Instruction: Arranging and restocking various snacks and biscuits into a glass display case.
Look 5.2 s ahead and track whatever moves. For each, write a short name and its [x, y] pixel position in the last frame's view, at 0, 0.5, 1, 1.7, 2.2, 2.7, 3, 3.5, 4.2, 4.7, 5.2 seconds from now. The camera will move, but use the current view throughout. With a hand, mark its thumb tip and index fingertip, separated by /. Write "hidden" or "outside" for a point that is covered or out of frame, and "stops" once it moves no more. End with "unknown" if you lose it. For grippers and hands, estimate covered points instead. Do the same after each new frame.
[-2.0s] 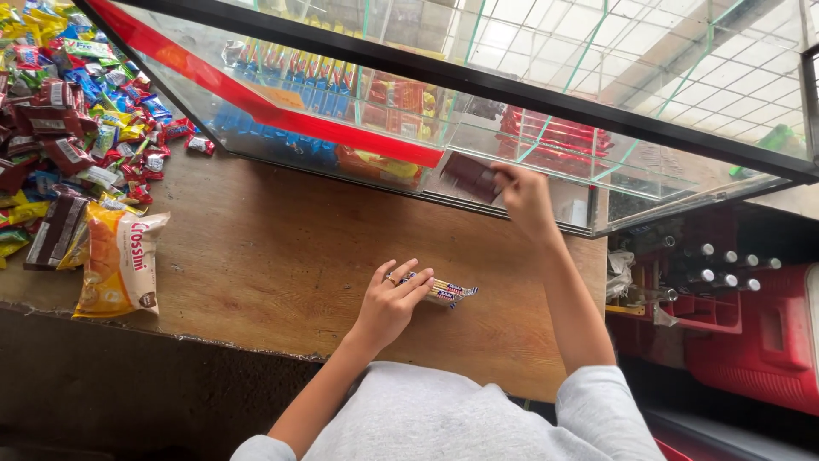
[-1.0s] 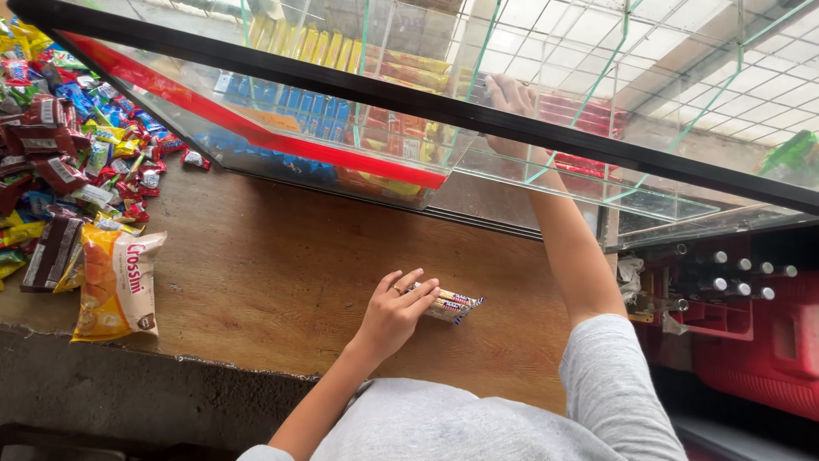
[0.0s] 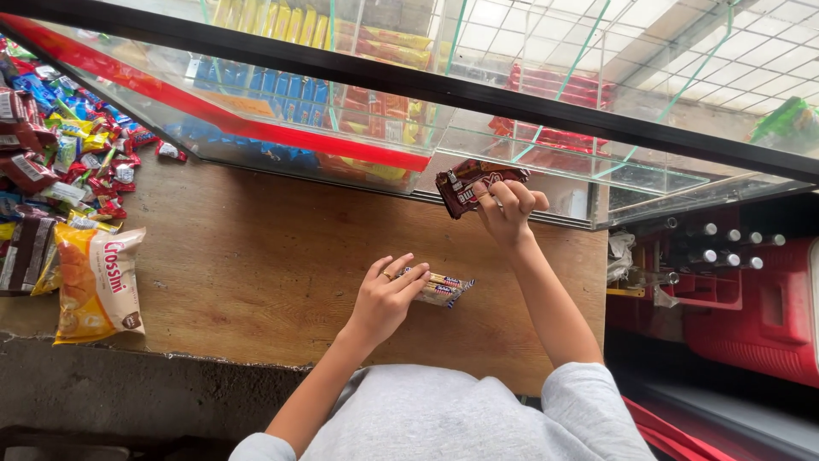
dark brown biscuit packs: [476, 184] [480, 82] [475, 64] [477, 80] stops
cream and white wafer packs: [436, 287] [436, 287] [436, 287] [436, 287] [436, 287] [436, 287] [434, 279] [456, 249] [480, 118] [482, 119] [485, 101]
orange-red snack packet: [527, 146] [527, 146] [527, 146] [538, 181] [541, 160] [540, 158] [539, 185] stops
left hand: [412, 282]/[426, 273] [412, 282]/[425, 273] [414, 280]/[425, 266] [412, 281]/[425, 269] [412, 283]/[425, 271] [412, 283]/[425, 272] [418, 284]/[424, 273] [450, 256]/[436, 228] [465, 250]/[469, 246] [479, 228]/[484, 218] [497, 172]/[497, 158]
right hand: [481, 189]/[476, 188] [471, 89]/[465, 75] [467, 73]/[469, 55] [502, 172]/[509, 156] [551, 164]/[542, 147] [542, 161]/[538, 142] [516, 187]/[525, 171] [469, 263]/[469, 234] [490, 117]/[483, 102] [496, 127]/[509, 113] [576, 192]/[568, 164]

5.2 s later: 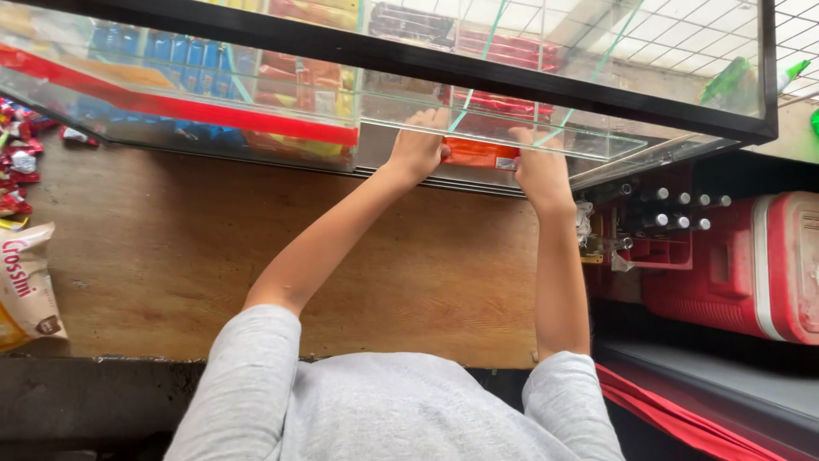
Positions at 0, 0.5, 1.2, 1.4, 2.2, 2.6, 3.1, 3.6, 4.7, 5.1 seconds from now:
orange-red snack packet: [486, 155] [485, 150] [495, 125] [492, 114] [464, 145] [464, 145] [464, 145] [464, 145] [503, 149] [515, 129]
yellow and white Crossini bag: [23, 289] [23, 289] [23, 289] [23, 289] [23, 289] [31, 294] [78, 300] [187, 279] [477, 279] [511, 228]
brown and gold chocolate bar packs: outside outside outside outside outside outside outside outside [363, 276] [363, 276]
yellow snack bar packs: outside outside outside outside outside outside outside outside [390, 301] [390, 301]
left hand: [445, 144]/[442, 129] [440, 154]/[466, 127] [455, 117]/[441, 75] [449, 124]/[440, 79] [193, 235]/[154, 217] [102, 283]/[21, 270] [15, 275]/outside [51, 268]/outside [469, 148]/[474, 142] [488, 136]/[509, 113]
right hand: [525, 159]/[515, 130] [510, 155]/[509, 136] [505, 136]/[537, 109] [493, 146]/[543, 114] [444, 189]/[469, 168] [271, 282]/[265, 252] [116, 341]/[35, 306] [171, 283]/[187, 253] [495, 275]/[485, 256] [513, 239]/[523, 214]

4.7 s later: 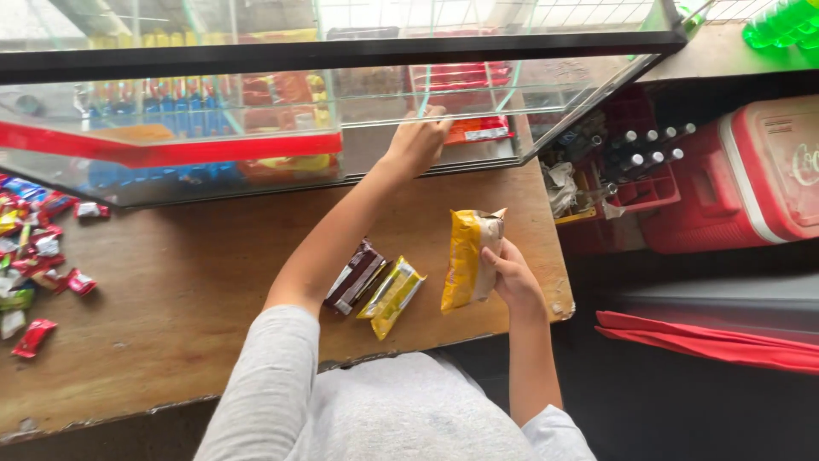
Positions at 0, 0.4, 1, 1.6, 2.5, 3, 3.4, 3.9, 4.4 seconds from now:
orange-red snack packet: [468, 131] [475, 108] [466, 115] [458, 133] [458, 122] [440, 131] stops
yellow and white Crossini bag: [472, 257] [492, 200] [484, 135] [495, 154] [470, 135] [472, 145] [484, 144] stops
brown and gold chocolate bar packs: [356, 277] [356, 277] [356, 277] [356, 277] [356, 277] [356, 277] [356, 277] [346, 281] [330, 279]
yellow snack bar packs: [392, 296] [392, 296] [392, 296] [392, 296] [392, 296] [392, 296] [392, 296] [391, 299] [407, 223]
left hand: [437, 136]/[440, 129] [452, 121]/[466, 95] [448, 99]/[444, 96] [484, 188]/[474, 160] [423, 105]/[410, 93] [442, 124]/[418, 99] [413, 203]/[417, 188] [354, 303]/[332, 266] [333, 283]/[341, 253]
right hand: [488, 248]/[475, 234] [497, 209]/[500, 184] [467, 152]/[469, 158] [504, 169]/[512, 160] [487, 146]/[466, 116] [456, 156]/[473, 113] [446, 178]/[476, 135] [414, 301]/[396, 271] [433, 213]/[409, 231]

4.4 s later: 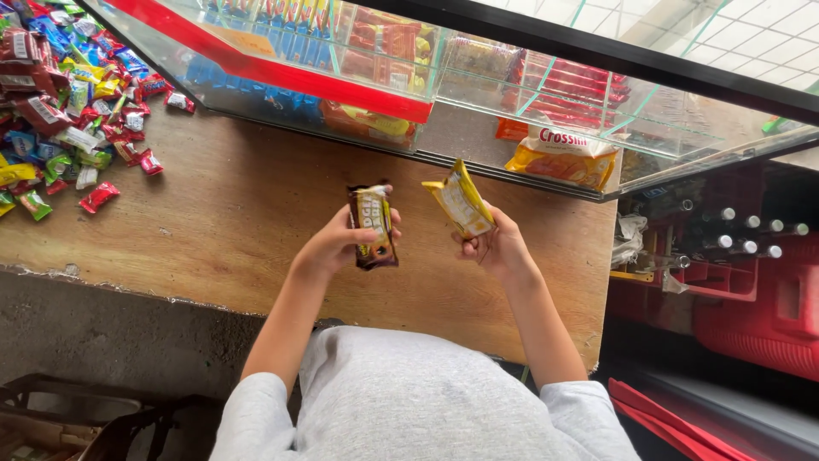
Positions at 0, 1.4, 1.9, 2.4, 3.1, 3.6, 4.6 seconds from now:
brown and gold chocolate bar packs: [372, 227] [390, 240] [406, 211] [471, 122] [478, 83] [449, 106] [449, 106]
yellow snack bar packs: [461, 202] [479, 82] [470, 68] stops
sliding glass door: [310, 59] [310, 59] [310, 59] [310, 59] [310, 59] [297, 45] [521, 101]
left hand: [375, 231]/[390, 208] [413, 237]/[408, 224] [418, 216]/[410, 191] [407, 195]/[397, 169] [391, 174]/[390, 162] [335, 212]/[340, 204] [249, 148]/[252, 140]
right hand: [489, 202]/[460, 211] [494, 92]/[497, 80] [431, 138]/[435, 128] [487, 123]/[498, 107] [479, 98]/[479, 84] [405, 147]/[417, 118] [582, 168]/[597, 166]

